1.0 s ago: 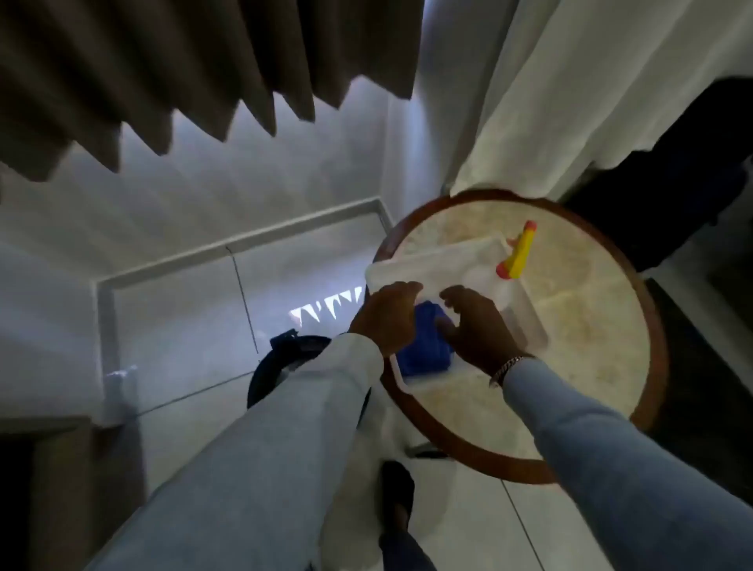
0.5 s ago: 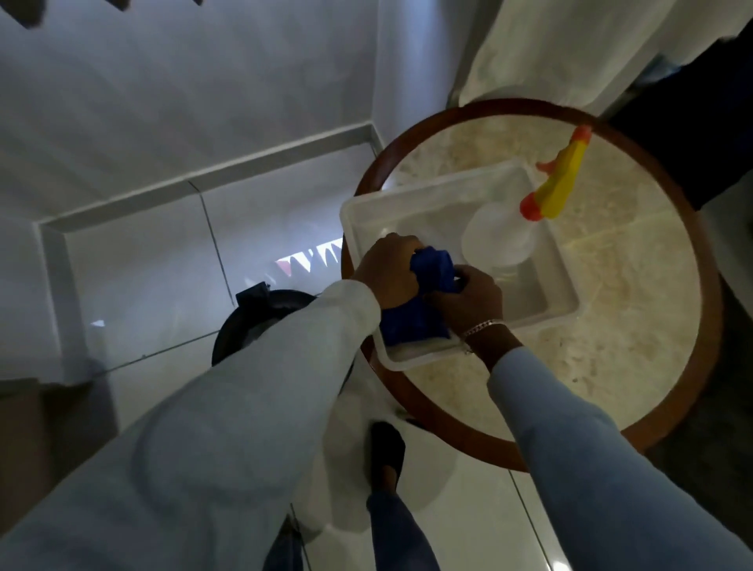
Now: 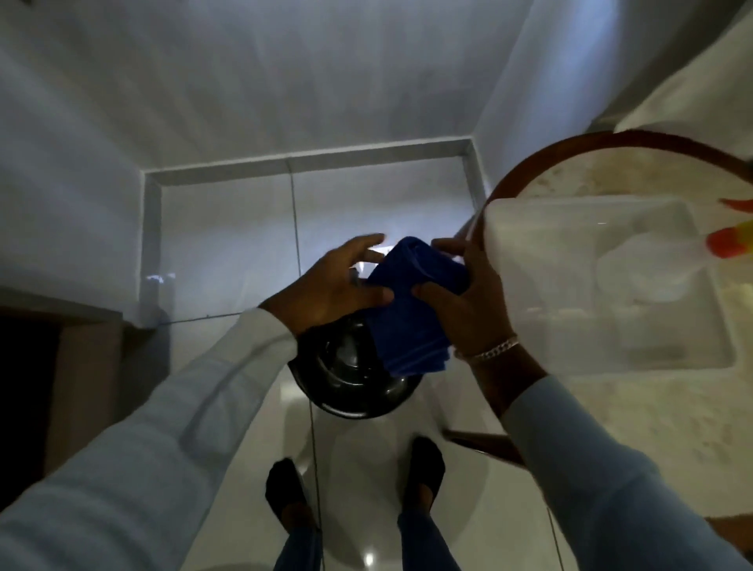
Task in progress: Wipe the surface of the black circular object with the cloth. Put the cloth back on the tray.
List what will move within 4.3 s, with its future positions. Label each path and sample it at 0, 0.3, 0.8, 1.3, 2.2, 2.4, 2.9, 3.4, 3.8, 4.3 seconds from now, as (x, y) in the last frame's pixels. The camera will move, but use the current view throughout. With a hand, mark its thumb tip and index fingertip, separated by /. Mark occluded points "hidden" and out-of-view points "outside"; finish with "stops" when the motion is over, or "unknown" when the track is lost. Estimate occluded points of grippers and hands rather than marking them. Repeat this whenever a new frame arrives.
blue cloth: (412, 306) (354, 326) (340, 337) (345, 341) (365, 323) (376, 326) (391, 366) (318, 427) (369, 357) (557, 306)
left hand: (393, 296)/(385, 241) (327, 396)/(311, 310) (325, 390)/(316, 309) (326, 389)/(325, 308) (326, 392)/(328, 308) (327, 391)/(328, 307) (328, 391)/(327, 307) (328, 385)/(326, 309) (364, 332)/(371, 315) (540, 275)/(531, 249)
right hand: (417, 286)/(433, 247) (364, 310)/(375, 291) (312, 356)/(324, 319) (323, 360)/(333, 330) (343, 333)/(357, 306) (362, 332)/(376, 305) (378, 365)/(406, 351) (301, 430)/(326, 402) (360, 356)/(411, 309) (566, 295)/(593, 279)

